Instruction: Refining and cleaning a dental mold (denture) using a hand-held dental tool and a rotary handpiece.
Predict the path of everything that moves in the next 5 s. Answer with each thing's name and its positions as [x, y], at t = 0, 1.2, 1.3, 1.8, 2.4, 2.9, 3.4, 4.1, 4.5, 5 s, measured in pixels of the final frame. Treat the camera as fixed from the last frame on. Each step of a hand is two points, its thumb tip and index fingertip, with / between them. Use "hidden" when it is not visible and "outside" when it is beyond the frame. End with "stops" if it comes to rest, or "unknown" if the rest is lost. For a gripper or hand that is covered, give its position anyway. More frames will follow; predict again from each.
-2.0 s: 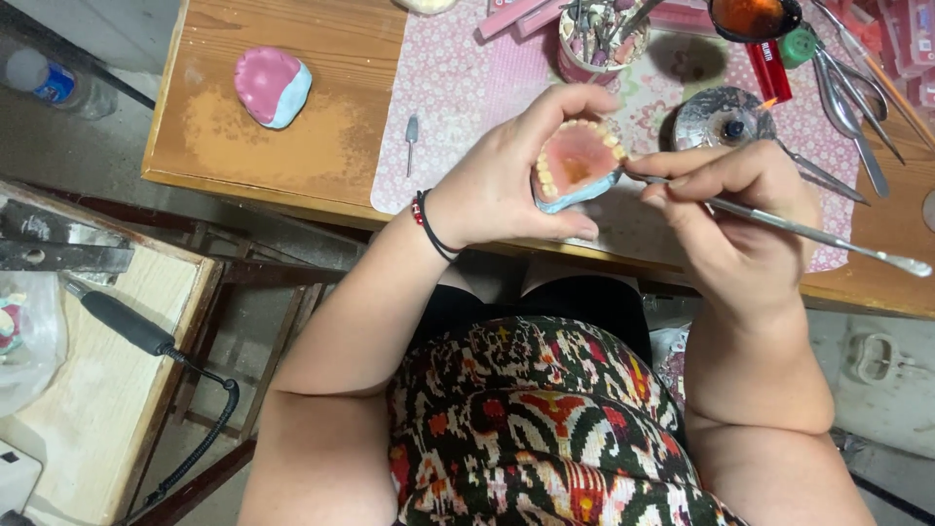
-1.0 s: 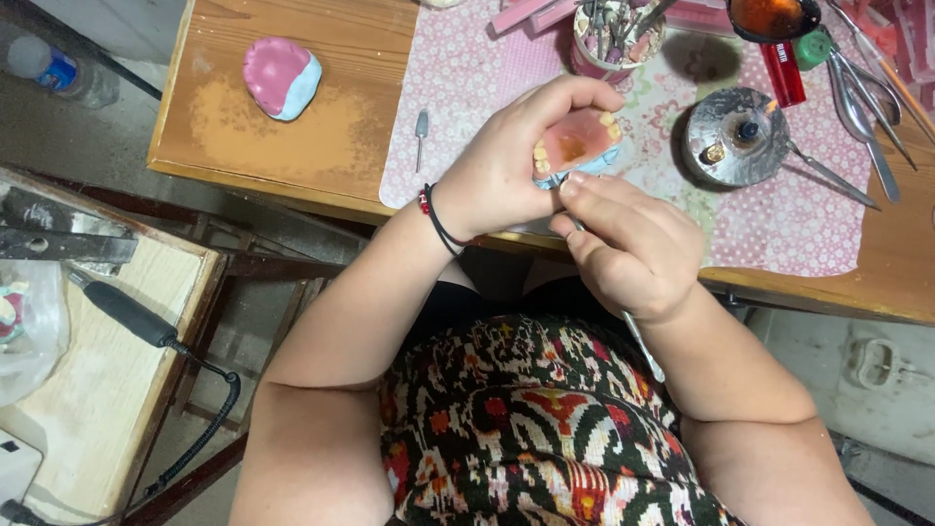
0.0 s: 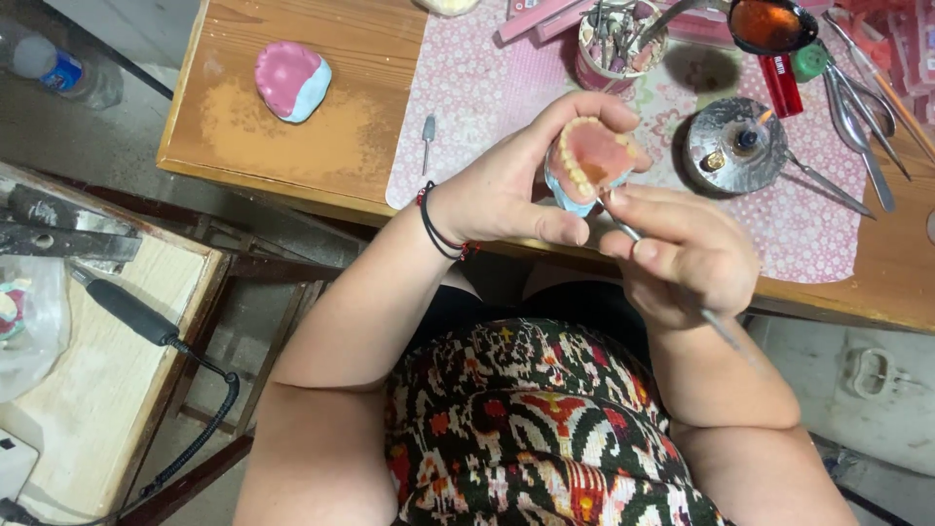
pink upper denture with teeth: [595, 155] [595, 151] [596, 149] [594, 150] [579, 133] [588, 132] [590, 132] [593, 132] [582, 130] [573, 125]
light blue dental cast: [567, 194] [567, 179] [566, 177] [573, 176] [569, 160] [578, 158] [579, 157] [582, 157] [563, 147] [552, 142]
metal dental wax carver: [678, 281] [668, 295] [676, 288] [699, 288] [708, 271] [671, 284] [655, 280] [686, 280] [645, 275] [658, 275]
left hand: [584, 234]/[623, 117] [594, 221]/[622, 122] [596, 219]/[621, 121] [607, 227]/[612, 116] [614, 210]/[589, 112] [604, 187]/[591, 96] [607, 174]/[594, 102] [611, 178]/[597, 103] [595, 174]/[602, 98] [595, 170]/[591, 106]
right hand: [613, 247]/[643, 250] [609, 228]/[629, 241] [606, 223]/[635, 242] [629, 239]/[640, 237] [632, 230]/[671, 233] [618, 217]/[632, 241] [611, 208]/[639, 240] [618, 213]/[649, 231] [605, 210]/[627, 233] [599, 202]/[621, 227]

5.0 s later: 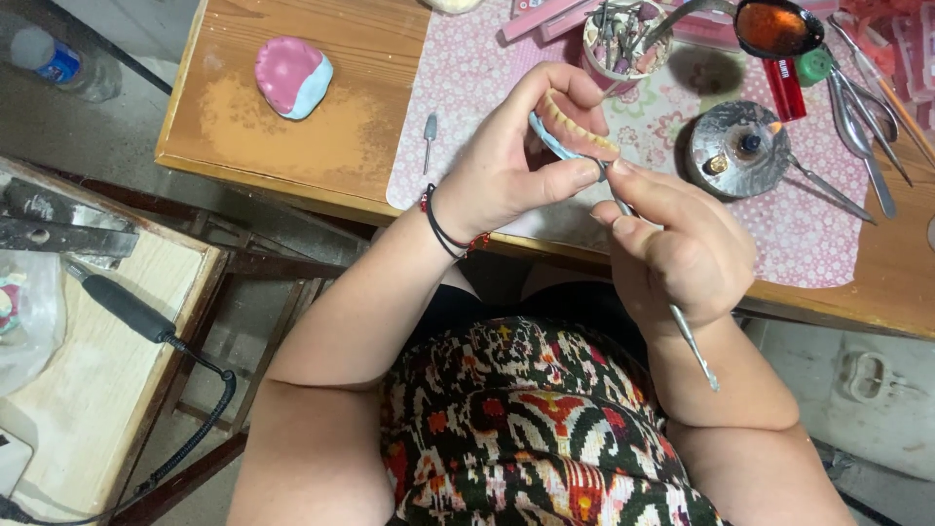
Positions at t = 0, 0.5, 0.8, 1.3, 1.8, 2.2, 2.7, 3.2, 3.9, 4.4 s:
pink upper denture with teeth: [576, 124] [575, 123] [575, 123] [559, 112] [566, 118] [587, 113] [591, 122] [590, 113] [568, 121] [580, 171]
light blue dental cast: [554, 142] [552, 142] [553, 140] [548, 132] [544, 137] [570, 132] [572, 137] [565, 135] [595, 137] [576, 209]
metal dental wax carver: [659, 278] [668, 270] [668, 271] [706, 267] [652, 257] [710, 244] [726, 254] [619, 248] [900, 195] [929, 200]
left hand: [597, 171]/[594, 106] [597, 167]/[588, 100] [599, 168]/[587, 100] [605, 157]/[566, 91] [592, 159]/[574, 62] [593, 153]/[603, 96] [585, 151]/[604, 93] [581, 148]/[601, 88] [567, 140]/[570, 109] [594, 206]/[586, 169]
right hand: [600, 203]/[622, 229] [604, 203]/[626, 219] [605, 201]/[629, 217] [640, 230]/[679, 229] [595, 217]/[625, 221] [640, 201]/[679, 202] [628, 193]/[658, 206] [587, 189]/[610, 189] [899, 200]/[924, 197] [599, 185]/[602, 111]

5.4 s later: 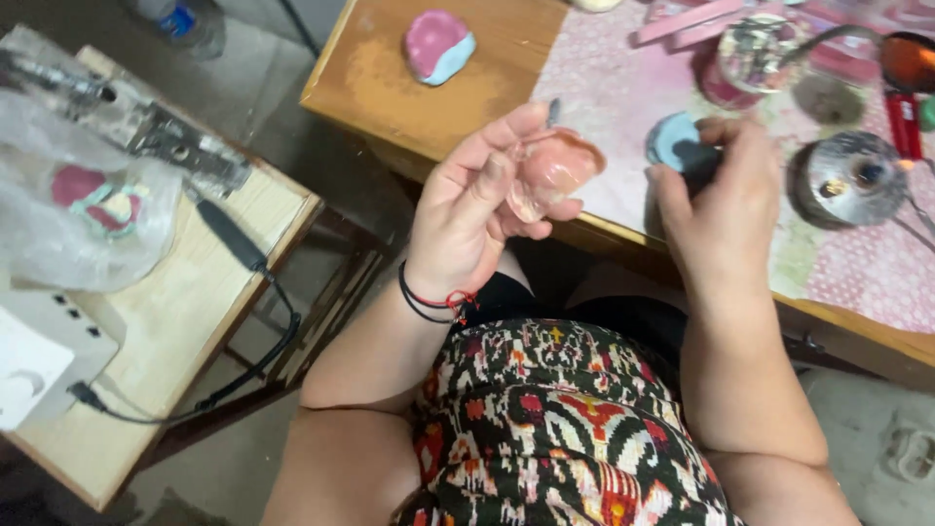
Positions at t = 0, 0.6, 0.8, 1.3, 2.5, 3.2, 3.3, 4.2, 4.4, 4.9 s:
pink upper denture with teeth: [555, 168] [303, 306] [255, 333] [192, 378] [206, 377] [185, 373] [192, 359] [252, 332] [225, 344] [168, 307]
light blue dental cast: [681, 145] [438, 238] [438, 238] hidden hidden hidden hidden hidden hidden hidden
gray corded rotary handpiece: [226, 231] [226, 231] [226, 231] [226, 231] [226, 231] [226, 231] [226, 231] [226, 231] [226, 231] [255, 229]
left hand: [505, 160]/[539, 116] [266, 297]/[343, 229] [222, 323]/[314, 253] [149, 391]/[252, 352] [146, 407]/[223, 301] [139, 392]/[211, 301] [162, 390]/[205, 302] [328, 339]/[259, 278] [296, 346]/[238, 299] [242, 300]/[180, 284]
right hand: [660, 171]/[706, 140] [400, 288]/[404, 261] [357, 314]/[364, 283] [317, 353]/[327, 312] [333, 324]/[334, 289] [307, 323]/[303, 287] [313, 315]/[316, 281] [314, 298]/[306, 276] [288, 302]/[282, 284] [263, 252]/[257, 210]

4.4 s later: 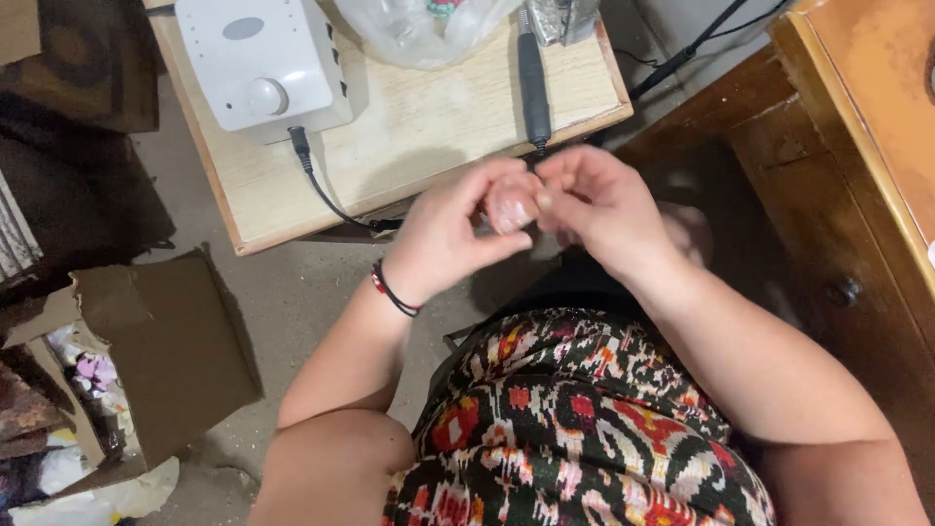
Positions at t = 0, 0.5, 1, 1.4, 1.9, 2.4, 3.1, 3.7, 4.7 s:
pink upper denture with teeth: [513, 202] [435, 118] [431, 117] [436, 107] [431, 108] stops
gray corded rotary handpiece: [533, 83] [527, 95] [592, 178] [609, 191] [596, 195] [606, 201] [562, 196] [569, 237] [620, 205]
left hand: [534, 241]/[518, 160] [463, 152]/[424, 98] [303, 81]/outside [439, 117]/[411, 108] [450, 125]/[412, 93] [310, 83]/[302, 12] [616, 169]/[633, 138] [619, 246]/[601, 260] [373, 73]/[322, 23]
right hand: [540, 191]/[547, 171] [530, 124]/[542, 77] [598, 204]/[594, 169] [594, 172]/[591, 183] [583, 182]/[585, 183] [580, 198]/[601, 166] [550, 209]/[567, 184] [549, 229]/[562, 203] [597, 188]/[605, 199]

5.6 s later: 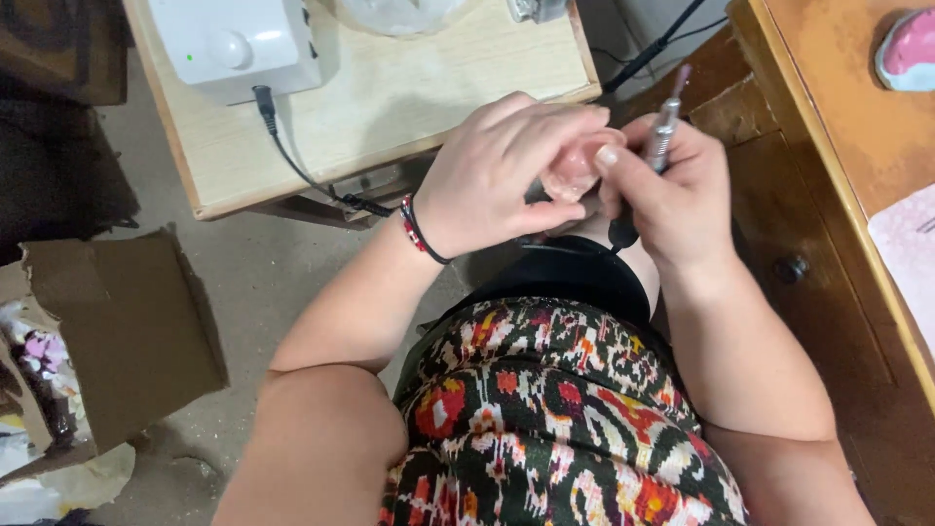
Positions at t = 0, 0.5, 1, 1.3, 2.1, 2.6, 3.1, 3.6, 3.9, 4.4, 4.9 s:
pink upper denture with teeth: [579, 165] [601, 195] [583, 163] [585, 168] [585, 170] [582, 169] [580, 168] [582, 160] [594, 179] [606, 198] [595, 173]
gray corded rotary handpiece: [647, 172] [671, 183] [674, 228] [671, 217] [683, 220] [681, 220] [682, 220] [703, 160] [707, 168] [704, 181] [644, 191]
left hand: [587, 217]/[598, 123] [617, 246]/[638, 135] [597, 221]/[601, 95] [587, 218]/[600, 95] [574, 217]/[603, 106] [573, 215]/[602, 106] [572, 213]/[600, 105] [572, 203]/[611, 94] [578, 221]/[613, 90] [596, 247]/[625, 125] [601, 224]/[613, 120]
right hand: [601, 151]/[606, 160] [642, 167]/[630, 174] [613, 242]/[652, 219] [603, 224]/[693, 231] [589, 226]/[686, 229] [585, 225]/[687, 228] [586, 223]/[689, 231] [634, 173]/[663, 121] [630, 166]/[632, 144] [636, 188]/[642, 148] [615, 218]/[619, 203]

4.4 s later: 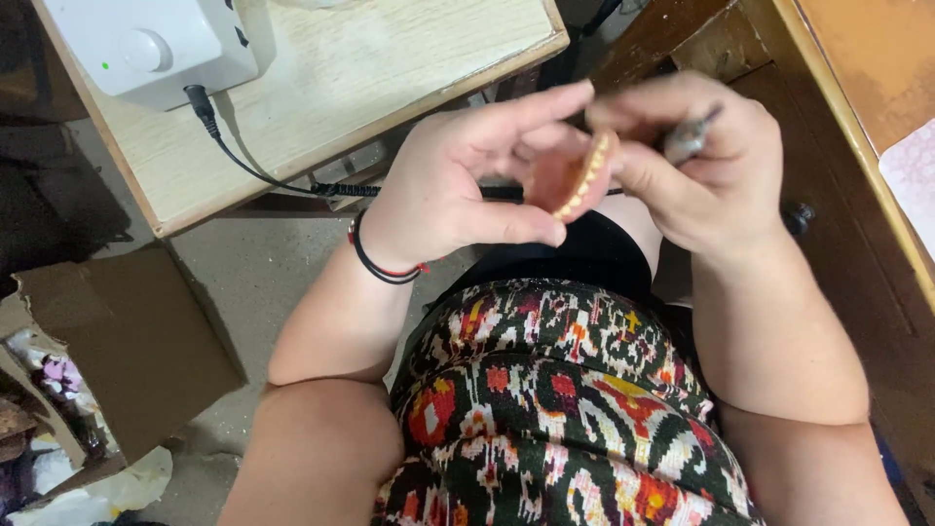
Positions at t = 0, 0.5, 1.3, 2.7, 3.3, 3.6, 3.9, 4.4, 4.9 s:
pink upper denture with teeth: [573, 175] [555, 150] [515, 149] [537, 129] [533, 123] [529, 117] stops
gray corded rotary handpiece: [681, 146] [614, 164] [625, 168] [584, 143] [573, 136] [569, 135] [572, 129] stops
left hand: [564, 236]/[578, 93] [566, 210]/[562, 90] [453, 160]/[569, 107] [544, 199]/[545, 74] [546, 179]/[539, 70] [543, 170]/[530, 69] [540, 172]/[532, 65] [540, 177]/[532, 64] [539, 168]/[531, 65]
right hand: [604, 163]/[608, 114] [581, 200]/[589, 178] [572, 192]/[592, 183] [567, 178]/[561, 185] [558, 161]/[561, 186] [552, 158]/[564, 172] [554, 162]/[554, 157] [552, 160]/[541, 155] [548, 152]/[550, 162]

